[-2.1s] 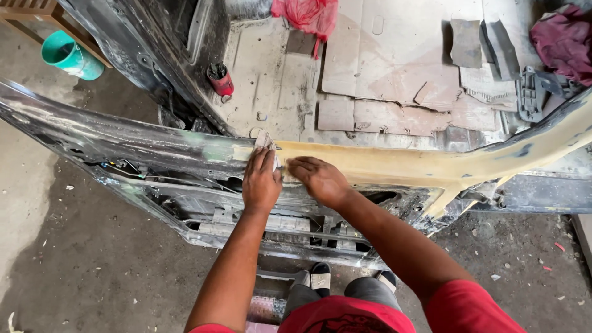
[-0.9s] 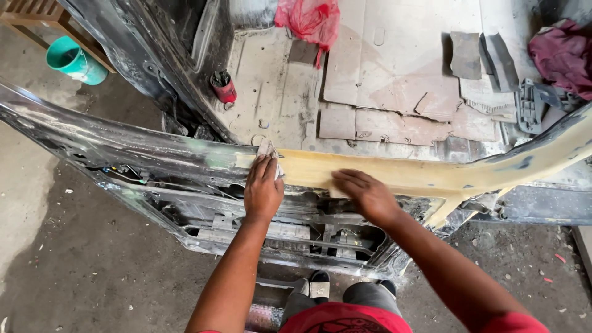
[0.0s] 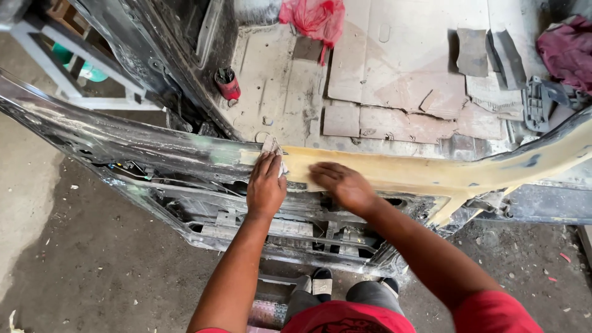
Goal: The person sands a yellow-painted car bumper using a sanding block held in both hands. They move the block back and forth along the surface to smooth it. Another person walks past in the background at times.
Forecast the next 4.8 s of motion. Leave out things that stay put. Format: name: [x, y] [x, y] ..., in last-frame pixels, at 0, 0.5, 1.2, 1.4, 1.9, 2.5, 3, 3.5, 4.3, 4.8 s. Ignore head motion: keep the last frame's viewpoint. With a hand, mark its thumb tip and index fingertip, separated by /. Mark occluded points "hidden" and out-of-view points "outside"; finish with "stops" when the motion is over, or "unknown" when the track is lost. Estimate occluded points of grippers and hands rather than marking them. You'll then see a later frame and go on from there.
crumpled off-white rag: [272, 149] [272, 148] [273, 147] [273, 150] [268, 152] [457, 176] [410, 166] [408, 167] [454, 172] [283, 144]
tan-backed sandpaper piece: [315, 182] [325, 182] [342, 177] [295, 174] [296, 175] [493, 202] [527, 220] [584, 237] [513, 204] [393, 179]
left hand: [281, 176]/[278, 156] [281, 175]/[277, 156] [284, 175]/[280, 155] [280, 174]/[279, 155] [273, 172]/[269, 152] [438, 196]/[443, 188] [416, 188]/[413, 170] [420, 186]/[417, 168] [440, 188]/[439, 180] [295, 169]/[293, 151]
right hand: [323, 184]/[313, 173] [337, 180]/[321, 171] [358, 177]/[339, 161] [313, 180]/[300, 167] [314, 180]/[305, 167] [486, 205]/[487, 189] [521, 220]/[523, 205] [574, 235]/[576, 218] [527, 213]/[516, 195] [404, 182]/[391, 172]

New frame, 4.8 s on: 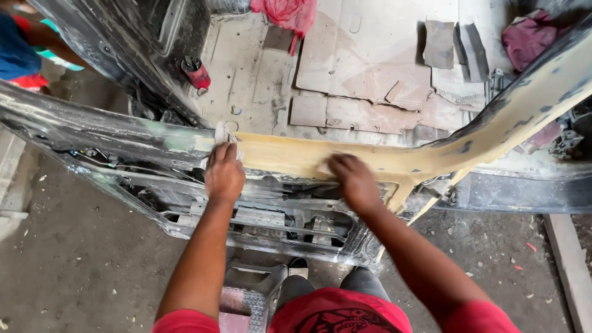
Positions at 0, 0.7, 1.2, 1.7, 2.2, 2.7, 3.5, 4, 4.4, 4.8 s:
crumpled off-white rag: [224, 137] [254, 145] stops
tan-backed sandpaper piece: [329, 166] [309, 167] [336, 166] [335, 165] [348, 165] [349, 165] [303, 173] [325, 171] [319, 172] [298, 173]
left hand: [238, 161]/[235, 144] [260, 171]/[261, 154] stops
right hand: [340, 168]/[327, 160] [317, 168]/[306, 163] [338, 169]/[327, 161] [335, 167]/[325, 160] [347, 165]/[336, 159] [346, 166]/[341, 160] [311, 181]/[299, 170] [327, 172]/[317, 165] [324, 173]/[313, 167] [313, 172]/[301, 165]

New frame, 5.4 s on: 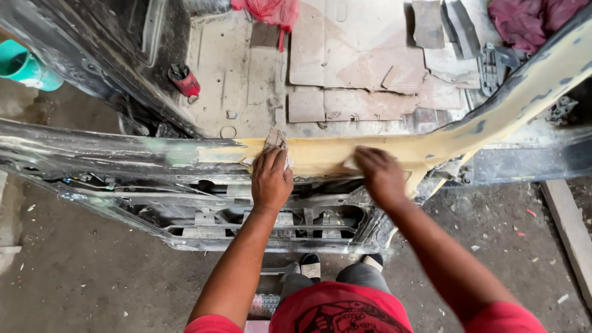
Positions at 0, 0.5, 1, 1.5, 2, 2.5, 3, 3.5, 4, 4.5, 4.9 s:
crumpled off-white rag: [276, 142] [278, 145] [280, 143] [338, 142] [354, 166] [328, 168] [371, 157] [369, 160] [295, 156] [408, 151] [404, 154]
tan-backed sandpaper piece: [354, 161] [318, 174] [308, 170] [410, 131] [371, 142] [293, 155] [270, 160] [265, 158] [225, 140] [321, 156] [338, 159]
left hand: [288, 171]/[285, 154] [287, 170]/[285, 152] [290, 172]/[288, 153] [341, 149]/[337, 130] [358, 172]/[352, 133] [294, 166]/[290, 158] [268, 172]/[268, 157] [266, 173]/[262, 153] [228, 154]/[224, 137] [352, 170]/[360, 157] [330, 171]/[328, 159]
right hand: [354, 165]/[346, 158] [335, 173]/[324, 165] [327, 172]/[317, 164] [410, 128]/[409, 121] [366, 161]/[362, 153] [337, 180]/[346, 161] [392, 151]/[394, 146] [366, 167]/[367, 155] [306, 162]/[296, 150] [419, 161]/[418, 150] [410, 160]/[414, 148]

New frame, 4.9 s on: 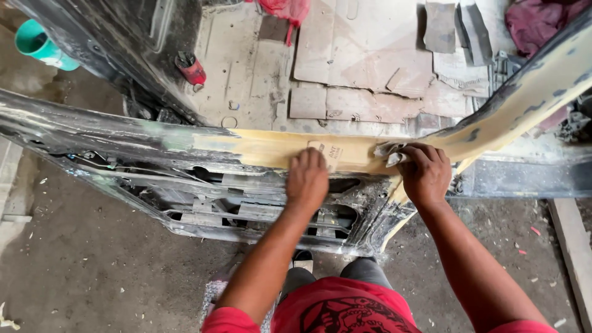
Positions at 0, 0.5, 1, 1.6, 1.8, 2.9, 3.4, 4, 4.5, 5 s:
crumpled off-white rag: [391, 154] [395, 153] [347, 151] [344, 151] [346, 151] [346, 150] [347, 148] [350, 139] [351, 132] [334, 135]
tan-backed sandpaper piece: [327, 154] [304, 152] [245, 151] [222, 144] [291, 152] [286, 150] [273, 147] hidden hidden hidden
left hand: [316, 166]/[316, 154] [315, 165]/[316, 150] [266, 158]/[267, 145] [243, 152]/[242, 142] [284, 162]/[291, 150] [272, 163]/[275, 148] [273, 162]/[279, 144] [275, 167]/[279, 148] [265, 163]/[274, 145] [277, 158]/[273, 143]
right hand: [398, 160]/[402, 149] [402, 160]/[407, 148] [360, 159]/[360, 148] [354, 164]/[353, 146] [355, 162]/[355, 147] [355, 162]/[356, 146] [357, 161]/[357, 145] [367, 143]/[358, 129] [367, 140]/[362, 125] [349, 139]/[342, 127]

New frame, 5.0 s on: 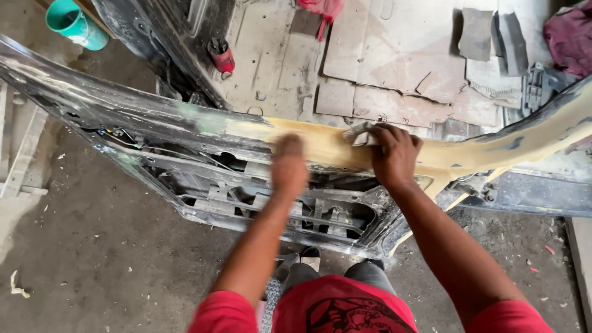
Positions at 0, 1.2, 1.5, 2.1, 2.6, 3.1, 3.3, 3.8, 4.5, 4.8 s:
crumpled off-white rag: [361, 135] [345, 134] stops
tan-backed sandpaper piece: hidden [324, 147] [287, 138] [317, 150] [287, 144] [259, 138] [317, 152] [264, 143] [255, 143] [257, 142]
left hand: [299, 154]/[298, 138] [311, 156]/[316, 142] [296, 149]/[298, 138] [311, 151]/[315, 141] [291, 165]/[292, 139] [274, 156]/[282, 135] [304, 165]/[313, 148] [283, 157]/[289, 138] [275, 159]/[280, 140] [273, 162]/[279, 138]
right hand: [376, 141]/[370, 128] [363, 139]/[355, 126] stops

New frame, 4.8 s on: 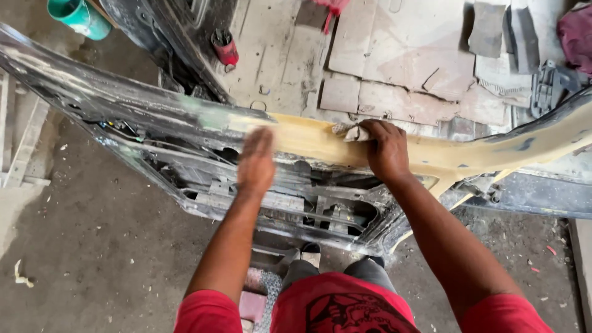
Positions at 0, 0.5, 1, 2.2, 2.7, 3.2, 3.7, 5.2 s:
crumpled off-white rag: [352, 132] [354, 131] [352, 135] [355, 131] [354, 133] [355, 144] [364, 142] [350, 140]
tan-backed sandpaper piece: [260, 135] [297, 141] [250, 131] [251, 125] [291, 142] [254, 126] [290, 138] [269, 135]
left hand: [275, 155]/[282, 131] [294, 152]/[296, 135] [271, 149]/[275, 131] [270, 148]/[277, 128] [285, 150]/[289, 133] [273, 139]/[272, 122] [282, 150]/[287, 130] [291, 149]/[290, 128]
right hand: [372, 136]/[361, 123] [373, 135]/[362, 122] [373, 138]/[361, 124] [374, 138]/[363, 124] [374, 138]/[363, 125] [367, 150]/[358, 140] [383, 143]/[376, 133] [373, 137]/[359, 126]

